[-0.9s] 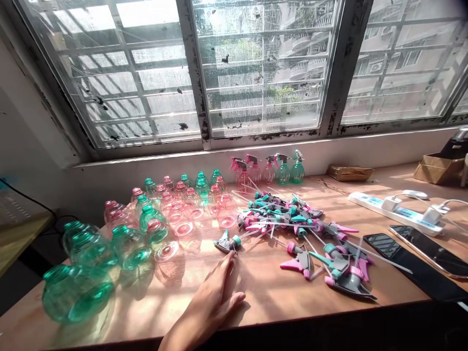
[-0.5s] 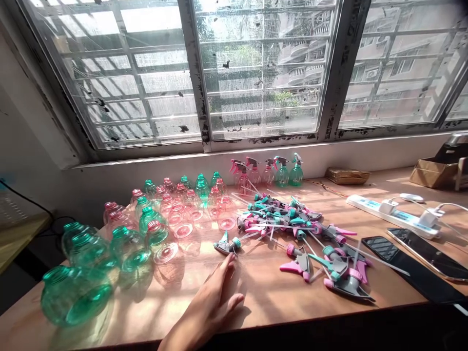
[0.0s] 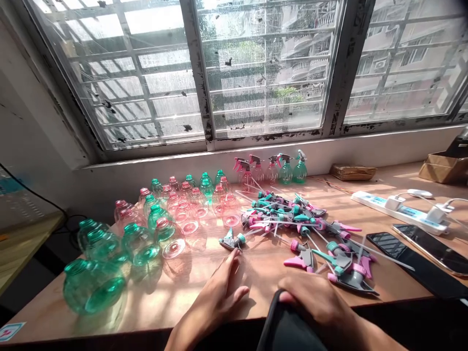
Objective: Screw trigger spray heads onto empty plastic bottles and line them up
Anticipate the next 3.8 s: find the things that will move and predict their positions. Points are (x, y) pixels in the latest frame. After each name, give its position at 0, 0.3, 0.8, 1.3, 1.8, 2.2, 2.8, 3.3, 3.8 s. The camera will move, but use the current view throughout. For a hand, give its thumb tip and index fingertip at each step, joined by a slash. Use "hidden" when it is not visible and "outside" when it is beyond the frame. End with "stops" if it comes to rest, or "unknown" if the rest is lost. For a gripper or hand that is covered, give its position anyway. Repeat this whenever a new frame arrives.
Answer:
clear pink plastic bottle: (170, 241) (170, 241) (170, 241) (176, 240) (230, 269) (237, 266) (244, 264) (240, 262) (239, 262)
pink and grey trigger spray head: (304, 257) (304, 257) (304, 257) (301, 262) (332, 297) (346, 305) (329, 315) (345, 299) (347, 313)
left hand: (243, 291)/(238, 251) (243, 289)/(239, 251) (231, 268)/(227, 241) (188, 226)/(171, 211) (239, 277)/(218, 247) (237, 275)/(231, 245) (236, 272)/(247, 251) (237, 271)/(239, 248) (235, 271)/(241, 248)

